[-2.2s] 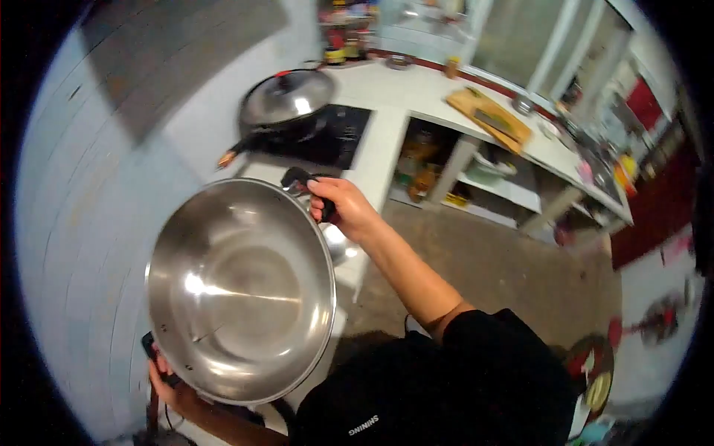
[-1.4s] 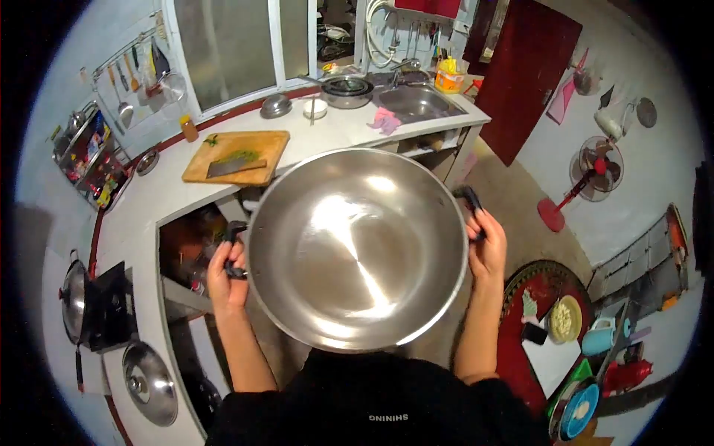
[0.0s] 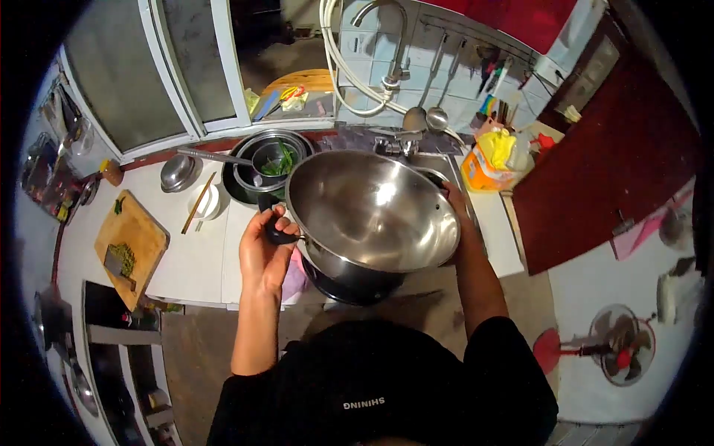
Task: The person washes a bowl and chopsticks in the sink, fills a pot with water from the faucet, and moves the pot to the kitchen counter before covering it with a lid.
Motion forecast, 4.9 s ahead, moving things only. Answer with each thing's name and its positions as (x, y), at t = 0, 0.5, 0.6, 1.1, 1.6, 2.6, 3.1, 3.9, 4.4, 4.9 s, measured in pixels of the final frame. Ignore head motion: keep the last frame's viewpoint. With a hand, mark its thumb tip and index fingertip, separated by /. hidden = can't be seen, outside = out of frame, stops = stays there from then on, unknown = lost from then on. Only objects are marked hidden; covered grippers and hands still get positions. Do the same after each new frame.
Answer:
steel pot with two black handles: (370, 220) (402, 207) (404, 207) (414, 195) (409, 201) (399, 212) stops
left hand: (267, 212)/(276, 209) (327, 222)/(342, 222) (331, 224)/(344, 219) (341, 229)/(351, 227) (339, 233)/(349, 237) (339, 239)/(354, 248) (340, 236)/(352, 242) (350, 237)/(356, 246) (344, 238)/(355, 239) (343, 238)/(355, 238)
right hand: (444, 181)/(436, 188) (439, 161)/(446, 169) (438, 160)/(444, 168) (416, 143)/(408, 127) (406, 145)/(406, 138) (426, 162)/(433, 156) stops

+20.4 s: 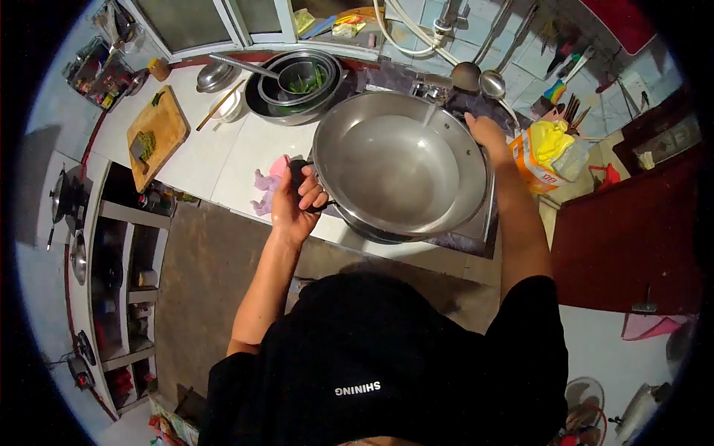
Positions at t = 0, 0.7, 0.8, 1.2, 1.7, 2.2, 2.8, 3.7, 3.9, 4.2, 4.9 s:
steel pot with two black handles: (399, 166) (390, 173) (391, 173) (392, 173) (396, 172) (375, 193) (164, 264) (89, 311) (85, 312) (79, 311) (76, 307)
left hand: (289, 165)/(309, 169) (286, 171)/(306, 173) (285, 171)/(306, 173) (283, 173)/(306, 175) (283, 177)/(304, 179) (239, 189)/(249, 191) (103, 308)/(104, 309) (80, 365)/(79, 362) (77, 362)/(76, 359) (71, 353)/(70, 350) (64, 336)/(65, 333)
right hand: (467, 114)/(479, 125) (438, 91)/(444, 97) (438, 89)/(442, 94) (444, 95)/(446, 99) (458, 109)/(460, 124) (461, 132)/(457, 145) (174, 170)/(185, 190) (60, 280)/(63, 282) (60, 285)/(63, 287) stops

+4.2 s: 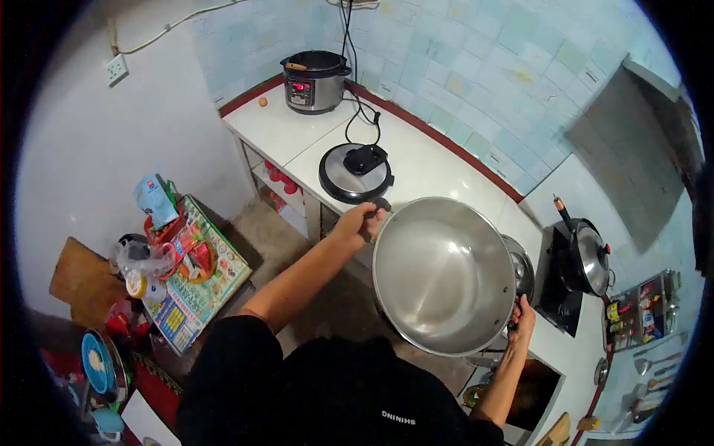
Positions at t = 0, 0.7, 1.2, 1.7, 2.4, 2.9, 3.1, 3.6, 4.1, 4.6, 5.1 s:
steel pot with two black handles: (444, 277) (444, 217) (458, 204) (462, 193) (463, 185) (453, 163) (453, 161) (458, 171) stops
black power cord with plug: (364, 116) (364, 116) (364, 116) (367, 117) (346, 121) (343, 128) (343, 128) (344, 129) (348, 125) stops
left hand: (374, 206)/(382, 211) (405, 139)/(409, 144) (437, 122)/(440, 128) (379, 116)/(373, 112) (406, 141)/(411, 142) (404, 154)/(407, 154) (405, 156)/(409, 156) (410, 159)/(412, 160) (414, 158)/(416, 158) (391, 150)/(390, 143) (369, 163)/(369, 151)
right hand: (525, 294)/(517, 301) (516, 229)/(509, 234) (508, 237)/(502, 237) (490, 227)/(483, 227) (483, 222)/(472, 218) (456, 197)/(440, 186) (455, 194)/(440, 186) (485, 206)/(478, 206) (499, 188)/(504, 197) (474, 226)/(474, 225) (497, 234)/(504, 232)

